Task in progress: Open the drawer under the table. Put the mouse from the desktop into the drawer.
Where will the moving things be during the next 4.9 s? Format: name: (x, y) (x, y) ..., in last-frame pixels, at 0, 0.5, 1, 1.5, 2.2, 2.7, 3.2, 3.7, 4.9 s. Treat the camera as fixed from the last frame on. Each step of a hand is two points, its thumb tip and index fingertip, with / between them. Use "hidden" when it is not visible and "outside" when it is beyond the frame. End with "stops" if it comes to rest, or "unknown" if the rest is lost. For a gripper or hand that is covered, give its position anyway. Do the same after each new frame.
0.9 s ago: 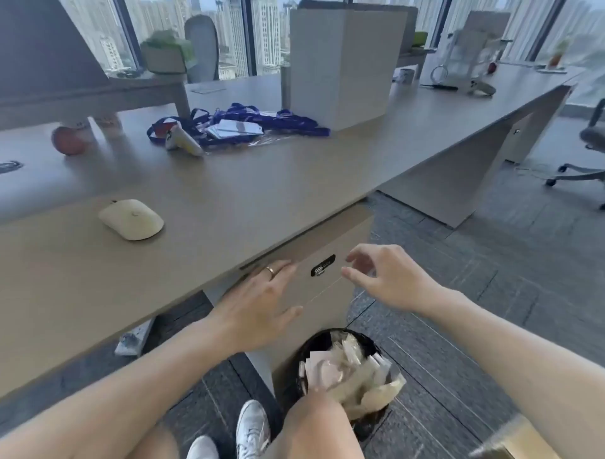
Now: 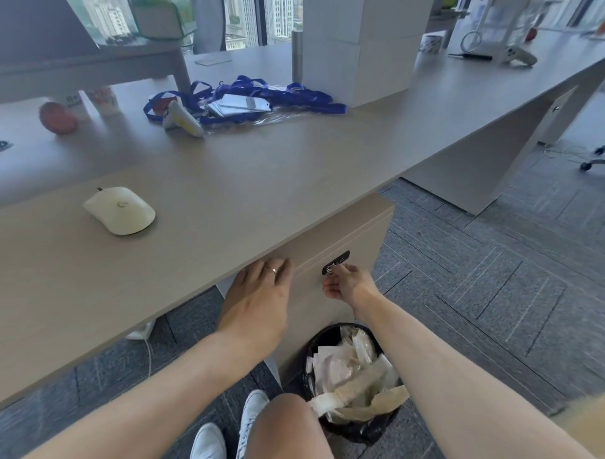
white computer mouse: (120, 210) (120, 210) (120, 210) (120, 210) (120, 210) (84, 208) (112, 205) (348, 225) (352, 282)
light wooden drawer with black lock: (331, 267) (355, 292) (366, 306) (368, 302) (356, 305) stops
left hand: (272, 296)/(289, 249) (311, 309)/(289, 262) (322, 327)/(287, 266) (320, 331)/(291, 265) (31, 239)/(13, 179) outside outside (190, 290)/(186, 243) (325, 319)/(309, 255)
right hand: (334, 273)/(332, 275) (389, 320)/(380, 330) (427, 356)/(416, 369) (429, 361)/(418, 372) (171, 228)/(189, 196) (66, 233)/(62, 187) (122, 220)/(107, 189) (352, 238)/(342, 201) (359, 303)/(344, 272)

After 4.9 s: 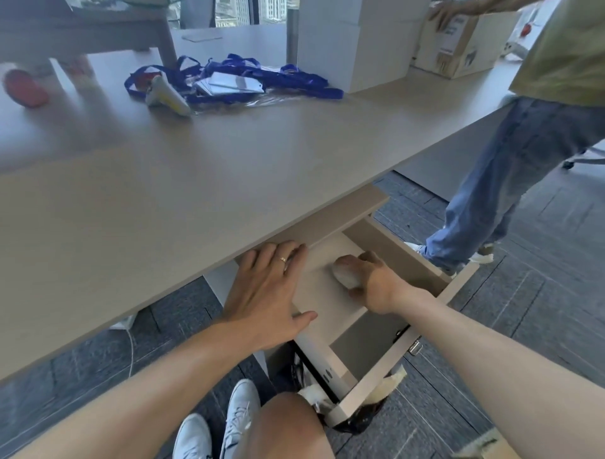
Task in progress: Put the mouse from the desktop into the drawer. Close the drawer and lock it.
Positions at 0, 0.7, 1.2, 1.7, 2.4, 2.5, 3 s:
white computer mouse: (348, 274) (343, 278) (344, 275) (406, 359) (406, 359) (406, 359) hidden
light wooden drawer with black lock: (373, 326) (373, 326) (373, 326) (375, 324) (357, 298) (349, 292) (330, 261)
left hand: (318, 313)/(303, 245) (319, 314)/(301, 246) (318, 315)/(302, 246) (333, 311)/(298, 245) (327, 304)/(289, 255) (324, 299)/(291, 254) (310, 288)/(293, 246)
right hand: (352, 296)/(337, 264) (343, 305)/(342, 261) (348, 296)/(346, 261) (417, 302)/(451, 258) (387, 284)/(382, 282) (375, 275)/(371, 275) (344, 252)/(333, 242)

